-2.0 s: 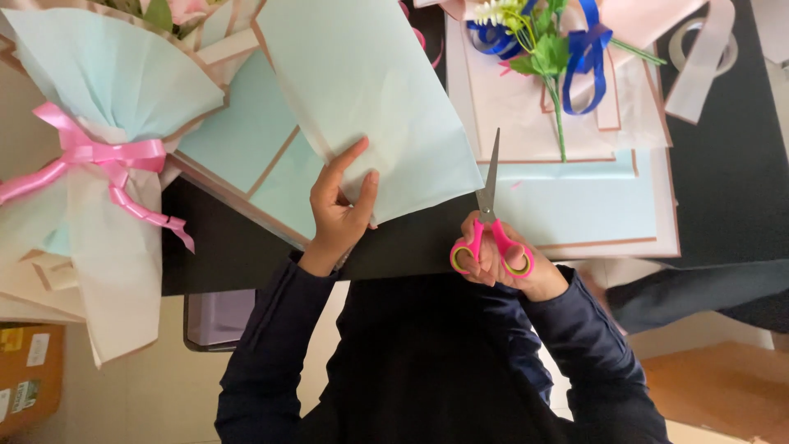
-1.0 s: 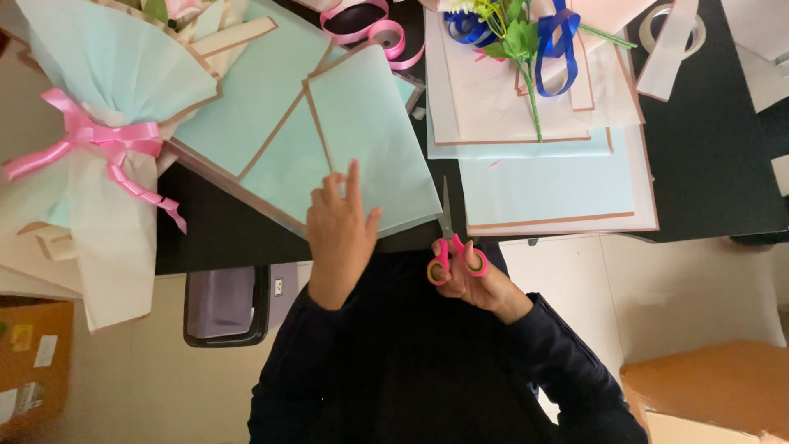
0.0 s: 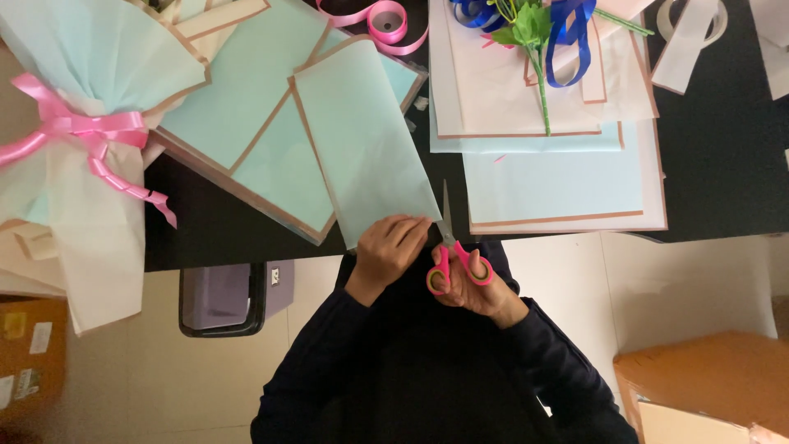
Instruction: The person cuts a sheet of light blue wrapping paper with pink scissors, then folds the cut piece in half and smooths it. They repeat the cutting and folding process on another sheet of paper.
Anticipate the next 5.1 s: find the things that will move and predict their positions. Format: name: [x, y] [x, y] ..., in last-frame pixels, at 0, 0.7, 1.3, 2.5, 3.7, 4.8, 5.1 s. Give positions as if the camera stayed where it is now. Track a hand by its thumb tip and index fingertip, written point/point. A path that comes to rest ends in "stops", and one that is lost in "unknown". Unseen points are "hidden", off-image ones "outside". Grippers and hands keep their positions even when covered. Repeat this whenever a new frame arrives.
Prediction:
pink-handled scissors: [450, 245] [498, 261] [506, 146] stops
light blue wrapping paper sheet: [364, 142] [367, 130] [347, 179] [315, 173] [333, 189] [325, 192] [326, 193]
left hand: [426, 225]/[428, 223] [388, 214]/[390, 214] [251, 193]/[248, 195] [205, 201]/[200, 187] [247, 198]/[232, 181] [247, 201]/[228, 180] [311, 196]/[295, 165]
right hand: [480, 249]/[435, 261] [500, 323]/[485, 294] [516, 181]/[528, 163] [406, 129]/[412, 127] [418, 188]/[437, 183] [369, 188]/[360, 144] [368, 191]/[361, 144]

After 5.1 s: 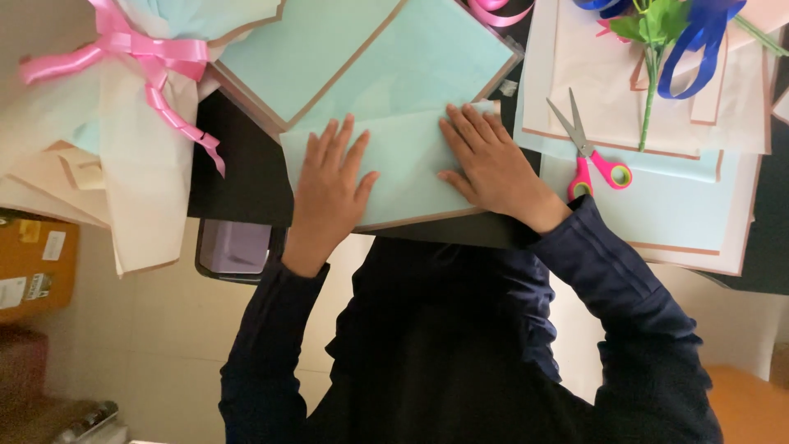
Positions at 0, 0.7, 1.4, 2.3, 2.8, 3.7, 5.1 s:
light blue wrapping paper sheet: [394, 169] [394, 161] [402, 169] [400, 167] [402, 197] [476, 257] [493, 255]
left hand: [379, 171]/[370, 134] [403, 183]/[378, 128] [379, 186]/[341, 133] [318, 155]/[307, 128] [332, 175]/[332, 166] [469, 214]/[468, 211] [481, 210]/[481, 210]
right hand: [438, 175]/[441, 122] [394, 182]/[396, 126] [425, 162]/[457, 101] [465, 121]/[464, 103] [470, 142]/[464, 130] [488, 216]/[498, 212] [499, 200]/[511, 207]

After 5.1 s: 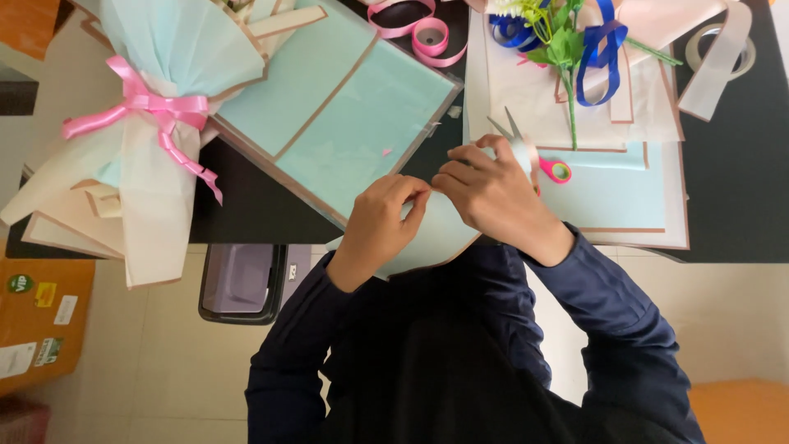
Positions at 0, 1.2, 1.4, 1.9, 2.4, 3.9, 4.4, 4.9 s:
light blue wrapping paper sheet: [438, 228] [462, 209] [450, 233] [439, 236] [431, 246] [428, 155] [432, 145] [501, 137]
left hand: [424, 193]/[424, 193] [392, 209]/[371, 185] [431, 217]/[428, 195] [406, 221]/[403, 223] [407, 217]/[406, 221] [390, 224]/[393, 221] [447, 229]/[407, 176] [424, 210]/[430, 215]
right hand: [432, 180]/[444, 185] [476, 154]/[481, 164] [443, 184]/[448, 193] [497, 145]/[496, 153] [432, 186]/[423, 200] [435, 242]/[432, 233] [448, 227]/[441, 225] [521, 227]/[514, 228]

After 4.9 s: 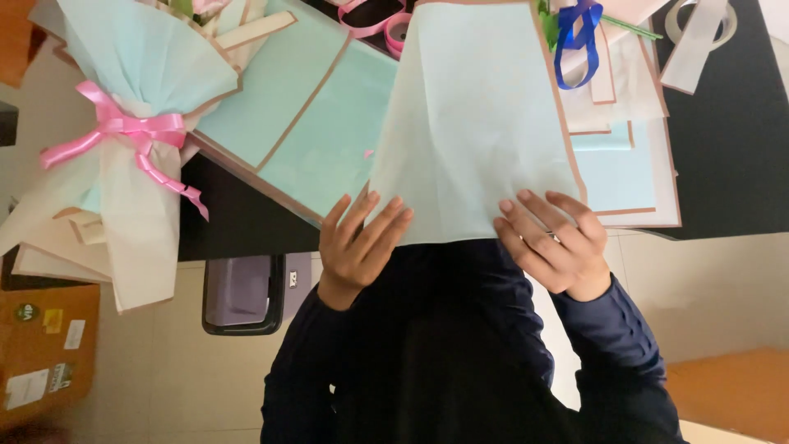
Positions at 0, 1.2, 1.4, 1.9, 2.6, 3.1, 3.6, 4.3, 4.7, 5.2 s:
pink-handled scissors: hidden [523, 129] [527, 135] [547, 139] [482, 241] [448, 237] [440, 232] stops
light blue wrapping paper sheet: [475, 130] [414, 116] [419, 117] [424, 115] [418, 127] [416, 135] [420, 144] stops
left hand: [406, 210]/[412, 214] [462, 202]/[455, 179] [466, 198]/[455, 175] [460, 194]/[455, 191] [433, 201]/[440, 204] [433, 213]/[437, 219] [433, 222]/[439, 225] stops
right hand: [502, 220]/[495, 221] [517, 172]/[534, 149] [521, 179]/[536, 152] [534, 198]/[556, 179] [491, 301]/[471, 283] [460, 298]/[448, 277] [458, 293]/[443, 274] [455, 286]/[441, 268] stops

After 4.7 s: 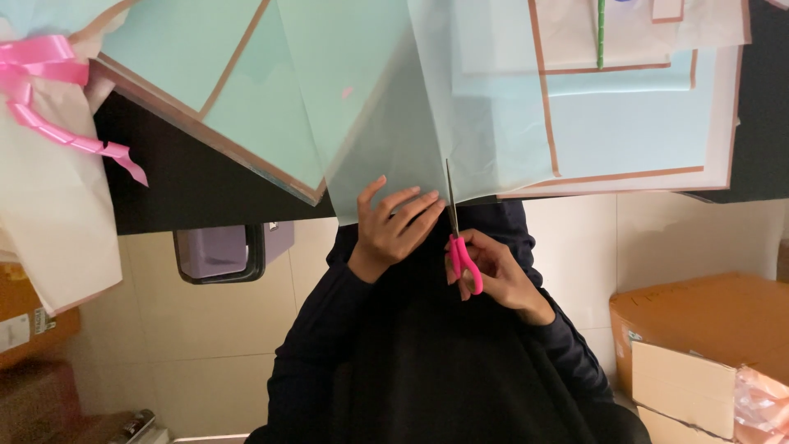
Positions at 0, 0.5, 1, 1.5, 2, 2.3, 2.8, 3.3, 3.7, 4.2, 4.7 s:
pink-handled scissors: [457, 236] [457, 236] [456, 235] [454, 234] [453, 233] [453, 229] [454, 225] [456, 222] [456, 217] [456, 211] [459, 205]
light blue wrapping paper sheet: [425, 89] [425, 91] [425, 91] [423, 88] [424, 88] [428, 88] [432, 91] [433, 92] [436, 90] [441, 93] [447, 90]
left hand: [439, 201]/[446, 204] [440, 200]/[444, 203] [440, 200]/[444, 203] [441, 194]/[442, 194] [440, 195]/[444, 193] [441, 198]/[446, 197] [445, 206]/[448, 202] [444, 207]/[451, 204] [446, 205]/[452, 205] [449, 212]/[453, 208] [439, 200]/[444, 184]
right hand: [462, 275]/[444, 248] [460, 275]/[443, 247] [459, 274]/[445, 247] [456, 272]/[443, 245] [455, 271]/[443, 245] [456, 269]/[444, 243] [455, 260]/[442, 239] [457, 259]/[445, 237] [456, 251]/[444, 229] [455, 244]/[445, 224] [456, 235]/[445, 219]

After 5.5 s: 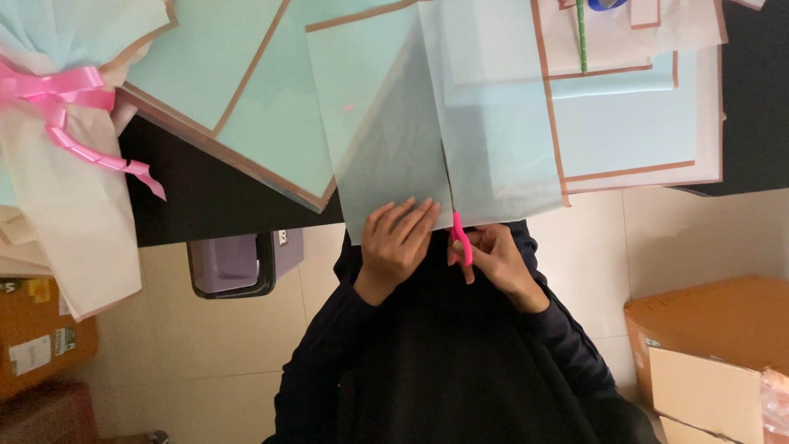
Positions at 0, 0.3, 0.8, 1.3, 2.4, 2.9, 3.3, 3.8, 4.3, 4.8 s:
light blue wrapping paper sheet: [438, 113] [439, 118] [438, 122] [438, 127] [440, 133] [441, 137] [441, 139] [442, 143] [445, 153] [444, 158]
left hand: [432, 215]/[441, 206] [432, 221]/[439, 211] [431, 225]/[440, 218] [429, 231]/[440, 222] [430, 240]/[441, 230] [431, 244]/[442, 235] [420, 231]/[431, 213] [413, 249]/[429, 231] [417, 260]/[428, 240] [417, 263]/[429, 243]
right hand: [455, 245]/[445, 232] [455, 242]/[449, 248] [455, 242]/[452, 252] [455, 242]/[453, 252] [457, 238]/[459, 259] [455, 236]/[459, 263] [462, 236]/[468, 266] stops

